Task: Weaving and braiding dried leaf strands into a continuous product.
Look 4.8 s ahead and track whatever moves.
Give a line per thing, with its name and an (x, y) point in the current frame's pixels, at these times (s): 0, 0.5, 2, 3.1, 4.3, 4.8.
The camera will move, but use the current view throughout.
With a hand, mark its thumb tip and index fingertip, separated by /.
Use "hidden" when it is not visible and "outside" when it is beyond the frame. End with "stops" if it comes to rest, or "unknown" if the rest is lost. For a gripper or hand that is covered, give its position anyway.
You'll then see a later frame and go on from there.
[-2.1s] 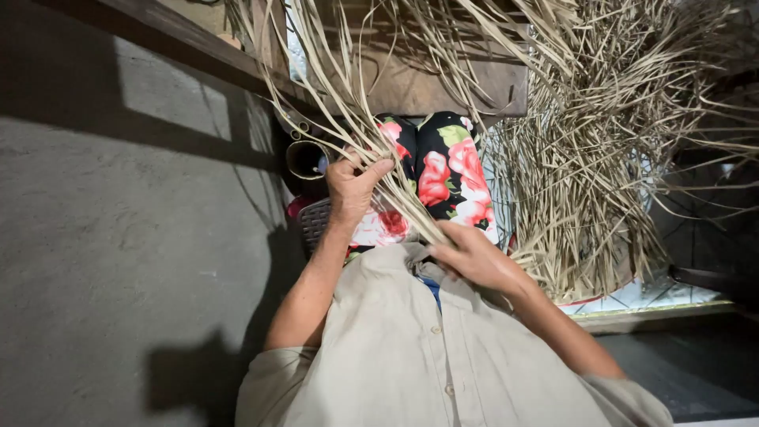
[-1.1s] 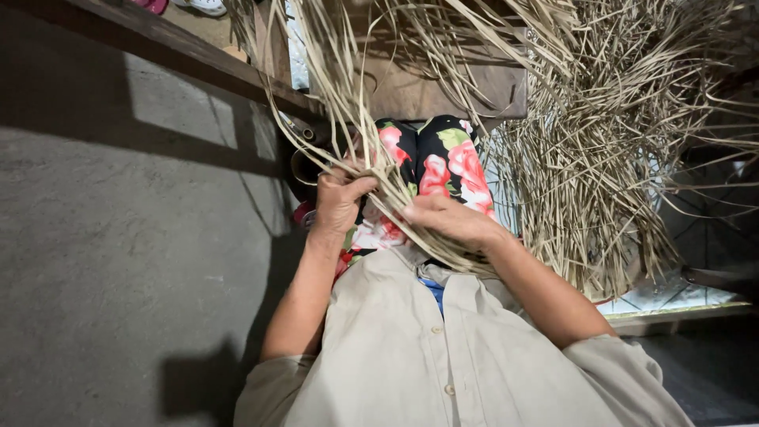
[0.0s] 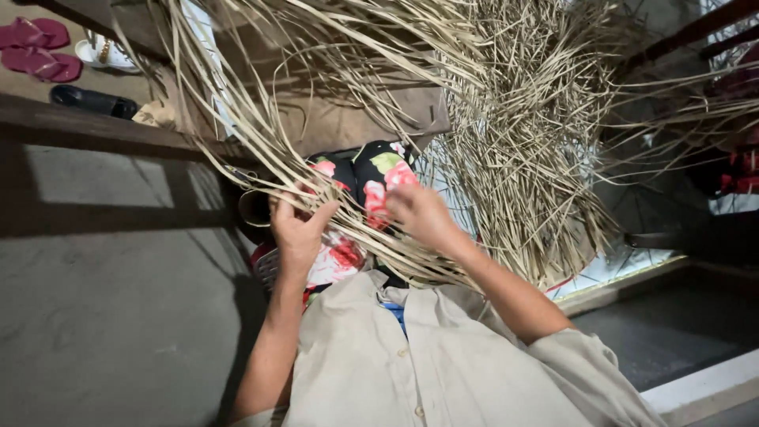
single dried leaf strand: hidden (430, 126) (415, 138) (308, 206) (309, 267) (312, 238)
left hand: (340, 202)/(310, 181) (280, 209)/(279, 206) (283, 204)/(285, 206) (172, 211)/(192, 237) (338, 293)/(386, 239) (207, 169)/(222, 181)
right hand: (384, 209)/(383, 199) (420, 142)/(426, 145) (418, 135)/(408, 125) (400, 201)/(393, 199) (365, 299)/(367, 302) (419, 274)/(416, 279)

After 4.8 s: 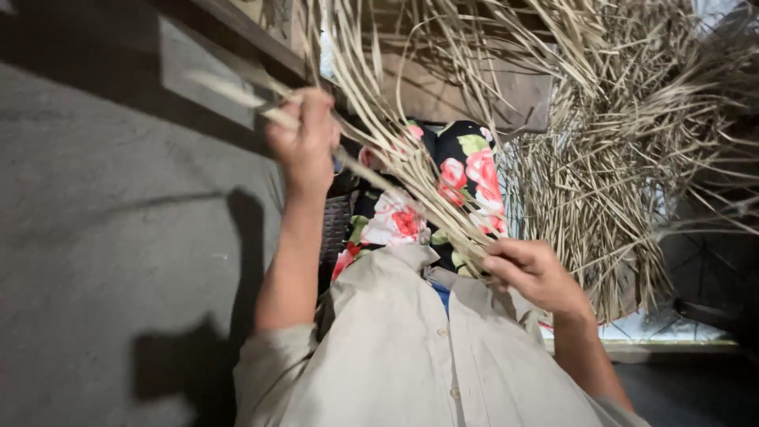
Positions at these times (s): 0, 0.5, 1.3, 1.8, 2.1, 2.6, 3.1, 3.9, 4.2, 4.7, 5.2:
partly braided bunch of dried leaf strands: (413, 172) (413, 172) (413, 172) (413, 172) (413, 172) (413, 172) (413, 172) (407, 164) (397, 155) (387, 143) (391, 141)
single dried leaf strand: (397, 193) (425, 199) (433, 181) (414, 189) (398, 176) (411, 170) (418, 143) (433, 140) (443, 121) (448, 124) (441, 113)
left hand: (324, 96)/(334, 113) (340, 79)/(340, 84) (444, 195)/(454, 177) (405, 182)/(403, 185) (340, 155)/(339, 162) (406, 175)/(408, 168) (377, 176)/(376, 182) (396, 167)/(391, 167) (393, 169)/(390, 168) (388, 166)/(388, 165) (391, 160)/(388, 161)
right hand: (487, 262)/(480, 266) (533, 287)/(528, 285) (450, 201)/(449, 199) (423, 196)/(418, 196) (450, 203)/(443, 203) (415, 171)/(416, 172) (474, 110)/(479, 111) (416, 158)/(417, 148) (403, 154)/(403, 147) (391, 164)/(391, 162) (392, 156)/(387, 153)

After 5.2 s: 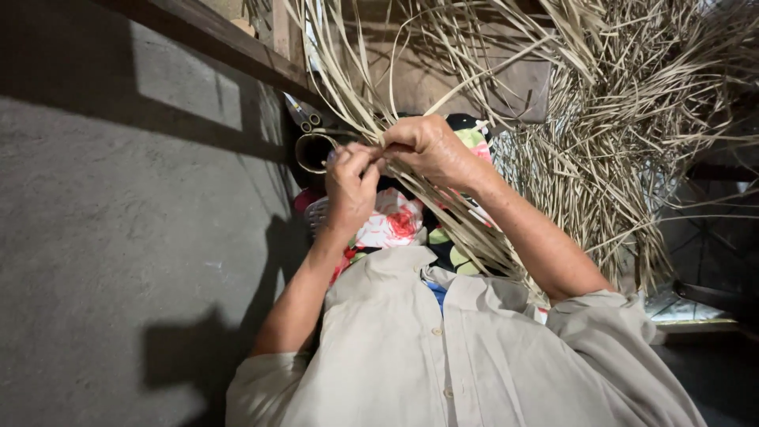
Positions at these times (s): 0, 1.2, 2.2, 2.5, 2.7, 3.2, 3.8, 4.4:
partly braided bunch of dried leaf strands: (382, 142) (393, 157) (388, 159) (388, 154) (388, 152) (386, 154) (394, 185) (392, 188)
single dried leaf strand: (433, 110) (433, 123) (464, 99) (460, 110) (453, 105) (444, 121) (434, 142) (431, 142)
left hand: (383, 160)/(380, 161) (387, 161)/(388, 165) (389, 167)/(386, 170) (388, 166)/(387, 159) (392, 164)/(388, 158) (381, 161)/(384, 163) (385, 184)/(383, 190) (386, 183)/(384, 185)
right hand: (383, 158)/(378, 155) (399, 171)/(403, 172) (393, 153)/(391, 143) (394, 161)/(397, 154) (393, 158)/(392, 153) (385, 180)/(403, 170) (408, 195)/(408, 177) (401, 199)/(407, 190)

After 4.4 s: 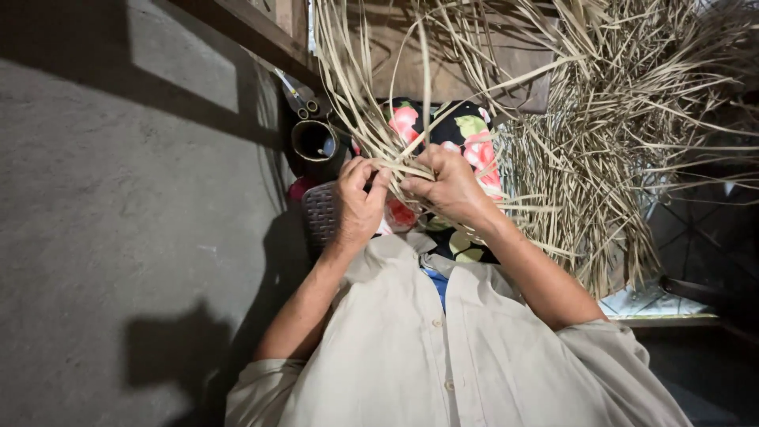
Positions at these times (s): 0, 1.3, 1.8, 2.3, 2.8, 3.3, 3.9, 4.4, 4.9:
partly braided bunch of dried leaf strands: (397, 166) (383, 147) (393, 163) (400, 162) (405, 162) (398, 146) (390, 141) (397, 167) (406, 165)
left hand: (387, 166)/(385, 169) (388, 162)/(383, 167) (392, 163)/(396, 161) (399, 167)/(395, 168) (397, 166)/(393, 166) (406, 159)/(410, 160) (396, 160)/(397, 161) stops
right hand: (401, 185)/(407, 176) (384, 170)/(380, 158) (394, 200)/(409, 195) (420, 181)/(421, 173) (414, 191)/(415, 184) (396, 174)/(392, 149) (386, 168)/(387, 158) (401, 198)/(408, 188) (416, 186)/(424, 178)

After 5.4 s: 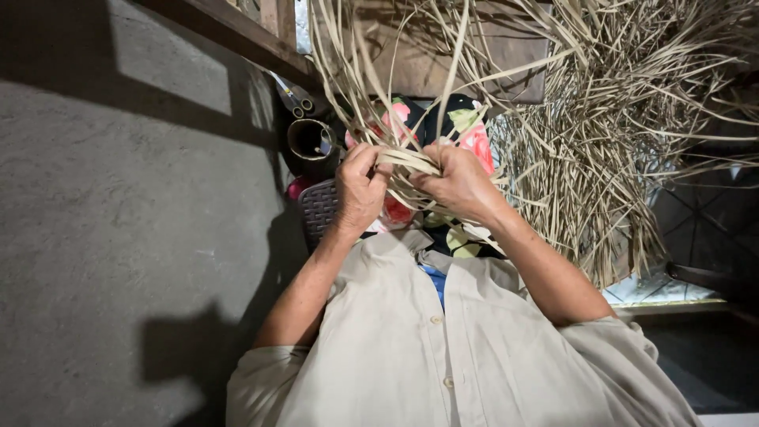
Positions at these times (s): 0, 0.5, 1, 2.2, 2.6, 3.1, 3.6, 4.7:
partly braided bunch of dried leaf strands: (401, 161) (392, 147) (396, 179) (404, 175) (402, 171) (394, 161) (391, 156) (389, 157)
left hand: (389, 156)/(389, 156) (390, 156)/(393, 158) (384, 159)/(387, 161) (397, 162)/(393, 164) (387, 138)/(387, 143) (337, 61)/(314, 95) (410, 160)/(376, 150) (403, 162)/(368, 152)
right hand: (407, 183)/(413, 177) (422, 138)/(406, 140) (416, 191)/(424, 196) (408, 211)/(430, 177) (425, 200)/(427, 204) (435, 213)/(432, 206) (412, 215)/(438, 218) (487, 97)/(486, 83)

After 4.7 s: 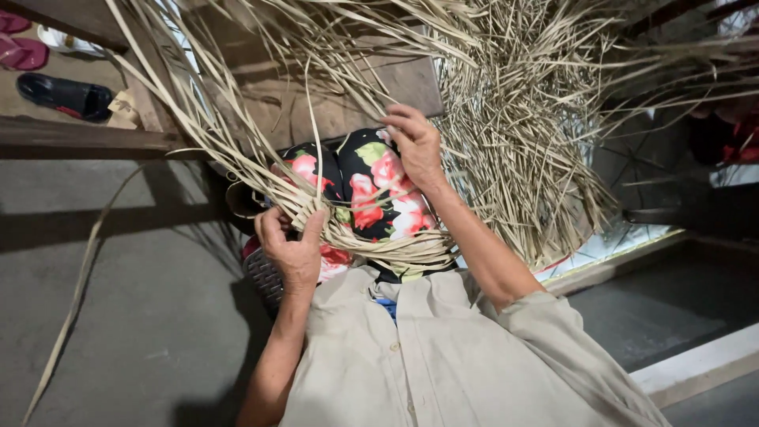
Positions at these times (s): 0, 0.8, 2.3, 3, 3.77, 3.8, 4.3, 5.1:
single dried leaf strand: hidden hidden (396, 93) (406, 82) (381, 144) (387, 149) (359, 233) (297, 260)
left hand: (323, 213)/(287, 213) (290, 218)/(282, 211) (257, 214)/(258, 208) (242, 221)/(245, 214) (230, 251)/(228, 239) (228, 253)/(227, 241) (362, 268)/(345, 251) (344, 229)/(344, 237)
right hand: (387, 127)/(381, 117) (382, 21)/outside (403, 107)/(406, 97) (404, 95)/(405, 85) (388, 172)/(379, 169) (393, 172)/(385, 170) (360, 264)/(355, 264) (340, 299)/(343, 299)

